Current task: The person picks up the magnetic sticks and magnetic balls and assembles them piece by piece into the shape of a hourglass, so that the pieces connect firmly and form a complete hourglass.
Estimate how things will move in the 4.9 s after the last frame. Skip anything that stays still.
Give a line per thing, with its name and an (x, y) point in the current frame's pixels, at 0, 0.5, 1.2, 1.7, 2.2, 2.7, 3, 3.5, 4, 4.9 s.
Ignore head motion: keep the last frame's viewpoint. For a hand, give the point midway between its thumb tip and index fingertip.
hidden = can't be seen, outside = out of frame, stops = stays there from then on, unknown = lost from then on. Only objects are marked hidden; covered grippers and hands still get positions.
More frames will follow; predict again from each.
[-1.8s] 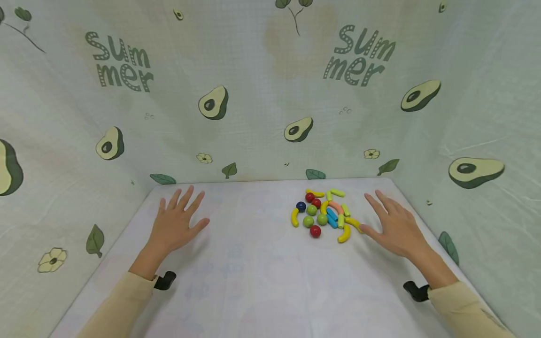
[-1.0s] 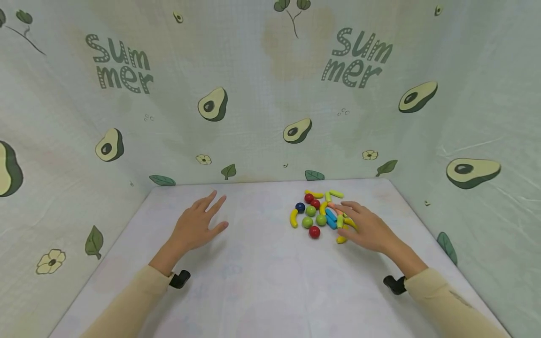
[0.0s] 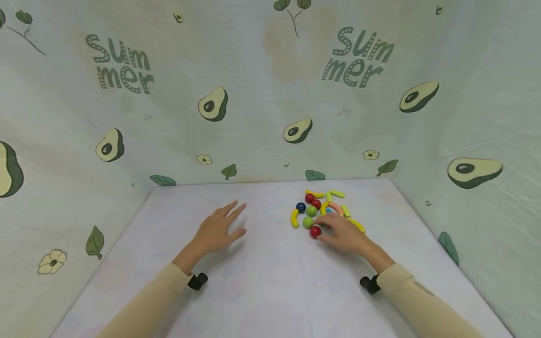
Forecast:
yellow curved magnetic stick: (294, 218) (294, 218) (294, 218) (294, 218) (294, 217) (291, 217) (289, 218) (286, 221) (274, 227) (255, 234)
left hand: (245, 219) (249, 220) (276, 215) (296, 215) (301, 220) (297, 221) (296, 222) (292, 224) (280, 225) (260, 233)

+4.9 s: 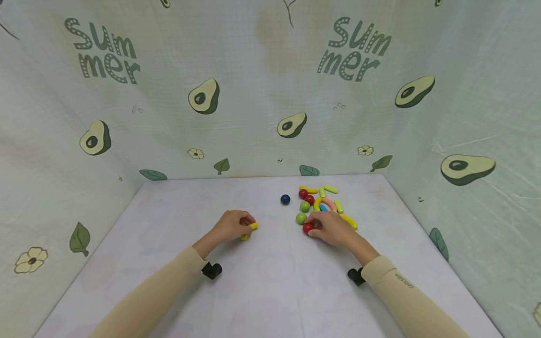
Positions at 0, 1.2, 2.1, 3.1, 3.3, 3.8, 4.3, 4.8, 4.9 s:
red magnetic ball: (308, 228) (304, 227) (267, 220) (256, 220) stops
right hand: (309, 231) (303, 231) (267, 222) (257, 222) (256, 222) (257, 220) (258, 221) (267, 222) (271, 222)

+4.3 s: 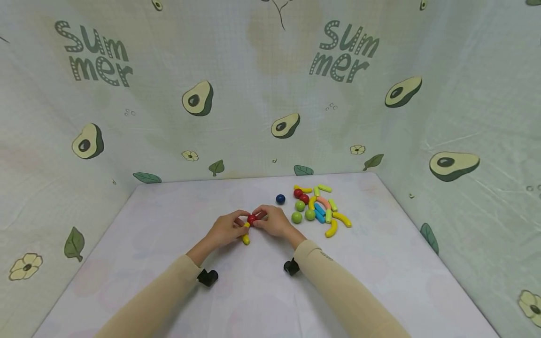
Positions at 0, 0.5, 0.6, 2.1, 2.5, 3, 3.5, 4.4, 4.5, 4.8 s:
yellow curved magnetic stick: (333, 229) (333, 229) (333, 229) (332, 229) (331, 229) (333, 232) (336, 234) (307, 225) (303, 225) (285, 218)
right hand: (253, 221) (263, 222) (267, 221) (334, 227) (332, 227) (333, 230) (335, 233) (305, 224) (300, 224) (281, 219)

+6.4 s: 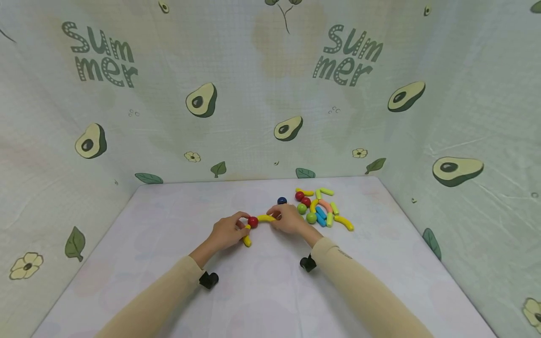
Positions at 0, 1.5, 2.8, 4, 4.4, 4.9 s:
yellow curved magnetic stick: (245, 237) (247, 249) stops
red magnetic ball: (253, 223) hidden (246, 233) stops
yellow curved magnetic stick: (268, 219) (258, 222) stops
dark blue magnetic ball: (281, 201) (281, 201) (281, 202) (274, 218) (270, 221) (269, 221)
right hand: (269, 221) (263, 224) (281, 206) (274, 220) (271, 224) (269, 224)

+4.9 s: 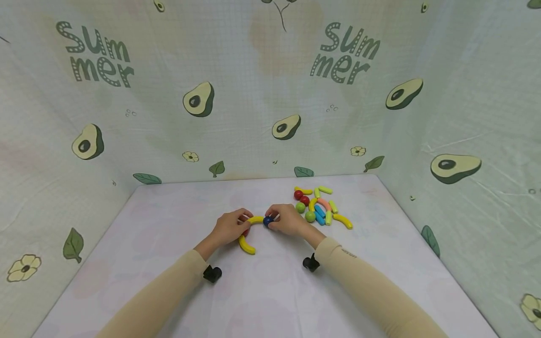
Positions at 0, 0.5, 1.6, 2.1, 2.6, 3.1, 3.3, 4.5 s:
yellow curved magnetic stick: (245, 247) (250, 249) (271, 251) stops
red magnetic ball: (245, 233) (245, 235) (256, 243) stops
yellow curved magnetic stick: (343, 220) (343, 220) (343, 220) (343, 220) (343, 220) (343, 220) (344, 219) (299, 222)
right hand: (267, 223) (266, 223) (264, 221) (270, 220) (318, 216) (346, 221) (347, 222) (303, 224)

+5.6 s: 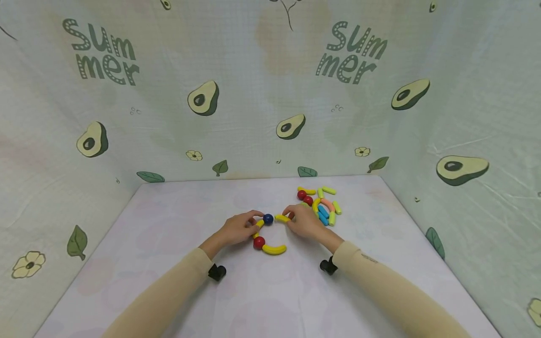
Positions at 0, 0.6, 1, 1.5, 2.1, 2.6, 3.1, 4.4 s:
red magnetic ball: (260, 243) (260, 243) (261, 251) (260, 256) stops
yellow curved magnetic stick: (258, 228) (256, 229) (253, 240) (250, 244) stops
dark blue magnetic ball: (268, 219) (267, 219) (260, 225) (255, 223) stops
yellow curved magnetic stick: (286, 220) (283, 219) (276, 221) (270, 223) stops
green magnetic ball: hidden hidden hidden hidden hidden (300, 215) (300, 216) (280, 226)
right hand: (286, 221) (284, 222) (279, 223) (274, 224) (281, 221) (300, 217) (299, 219) (279, 229)

